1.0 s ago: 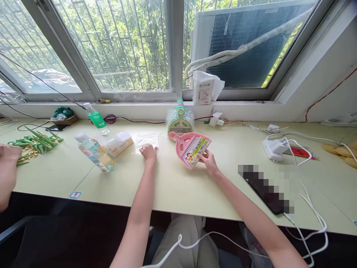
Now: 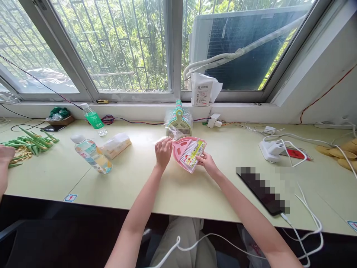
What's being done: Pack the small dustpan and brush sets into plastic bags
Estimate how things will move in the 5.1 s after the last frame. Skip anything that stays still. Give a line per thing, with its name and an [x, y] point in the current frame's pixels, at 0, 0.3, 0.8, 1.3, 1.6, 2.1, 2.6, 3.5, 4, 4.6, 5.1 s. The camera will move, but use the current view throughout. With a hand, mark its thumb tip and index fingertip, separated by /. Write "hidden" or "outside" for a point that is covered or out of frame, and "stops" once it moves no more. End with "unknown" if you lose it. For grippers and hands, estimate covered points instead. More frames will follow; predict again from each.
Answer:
pink dustpan: [187, 152] [191, 145] [193, 143] [193, 144] [190, 145] [190, 144] [196, 142] [195, 143] [184, 142] [191, 146] [193, 142]
pink brush with white bristles: [186, 151] [190, 143] [192, 141] [192, 143] [189, 143] [189, 143] [195, 141] [194, 140] [183, 140] [191, 145] [193, 140]
colorful paper label: [195, 155] [199, 151] [200, 150] [198, 150] [196, 151] [197, 150] [201, 150] [199, 149] [187, 147] [193, 155] [193, 151]
clear plastic bag: [170, 138] [178, 137] [187, 141] [182, 142] [185, 142] [189, 145] [194, 146] [194, 146] [185, 146] [191, 149] [193, 145]
left hand: [171, 145]/[173, 142] [180, 148]/[174, 139] [188, 150]/[190, 144] [180, 145]/[169, 139] [187, 151]/[186, 145] [192, 157]/[196, 156] [190, 153]/[182, 141] [191, 152]/[191, 147] [178, 148]/[178, 139] [182, 147]/[189, 147] [182, 149]/[181, 148]
right hand: [195, 156]/[195, 152] [198, 153]/[198, 150] [198, 154]/[198, 152] [197, 154]/[197, 151] [195, 156]/[195, 152] [194, 156]/[194, 153] [199, 153]/[199, 151] [200, 151]/[198, 150] [205, 152]/[201, 151] [204, 151]/[207, 142] [205, 150]/[211, 141]

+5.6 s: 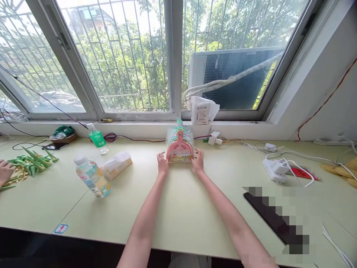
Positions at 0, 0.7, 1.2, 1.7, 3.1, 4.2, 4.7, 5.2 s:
pink dustpan: [180, 149] [181, 148] [182, 152] [182, 152] [204, 158] [198, 163] [198, 162] [196, 166]
pink brush with white bristles: [180, 147] [181, 147] [182, 150] [182, 150] [204, 157] [198, 161] [198, 160] [195, 163]
colorful paper label: [180, 157] [181, 156] [183, 159] [183, 159] [203, 165] [198, 169] [199, 169] [197, 172]
clear plastic bag: [180, 152] [180, 151] [182, 155] [182, 155] [204, 161] [198, 165] [199, 165] [197, 169]
left hand: [169, 158]/[168, 155] [171, 157]/[165, 151] [160, 164]/[158, 160] [171, 162]/[168, 161] [181, 163]/[184, 160] [182, 163]/[184, 157] [182, 161]/[185, 160] [186, 162]/[188, 157]
right hand: [190, 156]/[195, 150] [191, 157]/[196, 153] [200, 172]/[197, 171] [198, 172]/[197, 167] [214, 165]/[214, 165] [209, 166]/[209, 165] [209, 166]/[209, 165] [206, 167]/[206, 167]

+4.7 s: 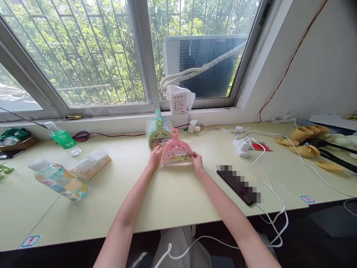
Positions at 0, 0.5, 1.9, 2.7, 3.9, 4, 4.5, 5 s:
pink dustpan: [177, 150] [174, 154] [162, 155] [169, 161] [179, 168] [179, 169] [161, 154] [157, 175]
pink brush with white bristles: [177, 149] [174, 152] [162, 156] [171, 162] [177, 168] [177, 169] [198, 160] [192, 167]
colorful paper label: [178, 157] [176, 159] [212, 147] stops
clear plastic bag: [178, 153] [175, 156] [158, 155] [130, 161] [125, 158] stops
left hand: [163, 152]/[166, 150] [164, 152]/[167, 148] [155, 154]/[154, 150] [126, 157]/[132, 155] [171, 162]/[175, 156] [170, 161]/[175, 156] [154, 154]/[156, 150] [156, 161]/[155, 160]
right hand: [187, 153]/[188, 152] [184, 154]/[185, 154] [183, 153]/[182, 161] [180, 160]/[180, 157] [180, 158]/[179, 162] [182, 157]/[181, 162] [196, 150]/[196, 159] [195, 156]/[196, 157]

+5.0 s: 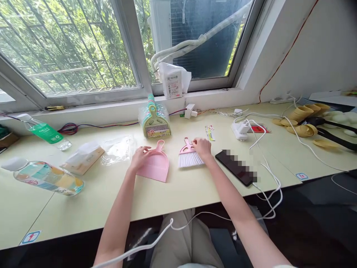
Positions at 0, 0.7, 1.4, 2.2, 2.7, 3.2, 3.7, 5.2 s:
pink dustpan: [155, 164] [160, 156] [176, 169] [174, 162] [162, 146] [162, 146] [164, 151] [162, 143]
pink brush with white bristles: [190, 154] [182, 159] [175, 167] [174, 161] [162, 146] [161, 146] [164, 151] [161, 141]
colorful paper label: [210, 132] [210, 132] [210, 132] [210, 132] [186, 138] [190, 144] [181, 151] [169, 147]
left hand: [152, 151]/[151, 149] [154, 149]/[155, 147] [170, 155]/[171, 155] [170, 154]/[173, 151] [158, 147]/[158, 141] [156, 147]/[155, 139] [160, 149]/[163, 144] [164, 151]/[160, 140]
right hand: [192, 143]/[193, 144] [182, 147]/[182, 146] [173, 156]/[173, 156] [180, 142]/[178, 143] [193, 143]/[189, 143] [194, 146]/[192, 143] [188, 139]/[188, 138] [174, 147]/[174, 142]

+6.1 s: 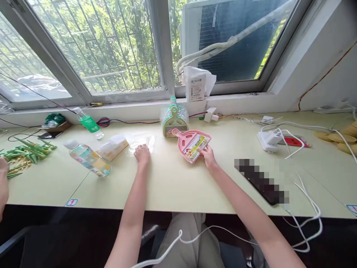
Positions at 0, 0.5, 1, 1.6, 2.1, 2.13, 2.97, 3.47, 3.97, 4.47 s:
pink dustpan: [191, 144] [186, 146] [187, 148] [190, 143] [189, 142] [189, 142] [194, 140] [191, 141] [183, 140] [180, 139]
pink brush with white bristles: [190, 142] [184, 145] [186, 146] [189, 142] [188, 141] [188, 141] [193, 139] [190, 139] [182, 139] [179, 137]
colorful paper label: [197, 148] [192, 150] [193, 152] [194, 147] [193, 148] [193, 148] [196, 147] [194, 147] [186, 145] [182, 144]
clear plastic bag: [141, 145] [148, 135] [159, 142] [172, 137] [188, 143] [188, 143] [192, 143] [190, 144] [183, 144] [181, 143]
left hand: [148, 149]/[147, 145] [145, 140]/[146, 136] [160, 144]/[163, 138] [167, 142]/[154, 134] [182, 149]/[184, 142] [181, 148]/[184, 141] [186, 149]/[189, 148] [187, 152]/[184, 144] [177, 149]/[175, 142] [172, 146]/[171, 138]
right hand: [197, 148]/[200, 145] [194, 149]/[194, 145] [193, 151]/[194, 148] [195, 148]/[196, 146] [194, 148]/[195, 147] [194, 148]/[196, 147] [198, 147]/[200, 146] [197, 148]/[197, 146] [193, 150]/[190, 150] [199, 148]/[194, 145]

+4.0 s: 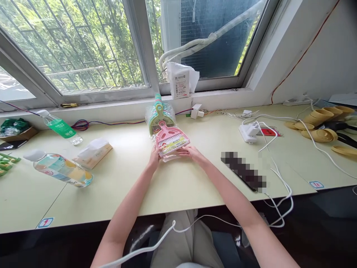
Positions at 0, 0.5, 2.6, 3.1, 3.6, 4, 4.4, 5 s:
pink dustpan: [170, 139] [167, 138] hidden hidden [214, 128] stops
pink brush with white bristles: [169, 138] [166, 137] hidden hidden [213, 127] stops
colorful paper label: [173, 144] [169, 143] hidden hidden [216, 133] stops
clear plastic bag: [171, 144] [168, 142] hidden hidden [215, 130] stops
bagged green dustpan and brush set: [160, 121] [160, 121] [160, 121] [160, 121] [160, 121] [157, 130] [167, 149] [165, 145]
left hand: [165, 148]/[163, 142] [160, 146]/[158, 138] [152, 143]/[157, 143] [153, 144]/[158, 145] [154, 144]/[158, 146] [150, 143]/[152, 142] [160, 146]/[163, 144] [157, 145]/[160, 141]

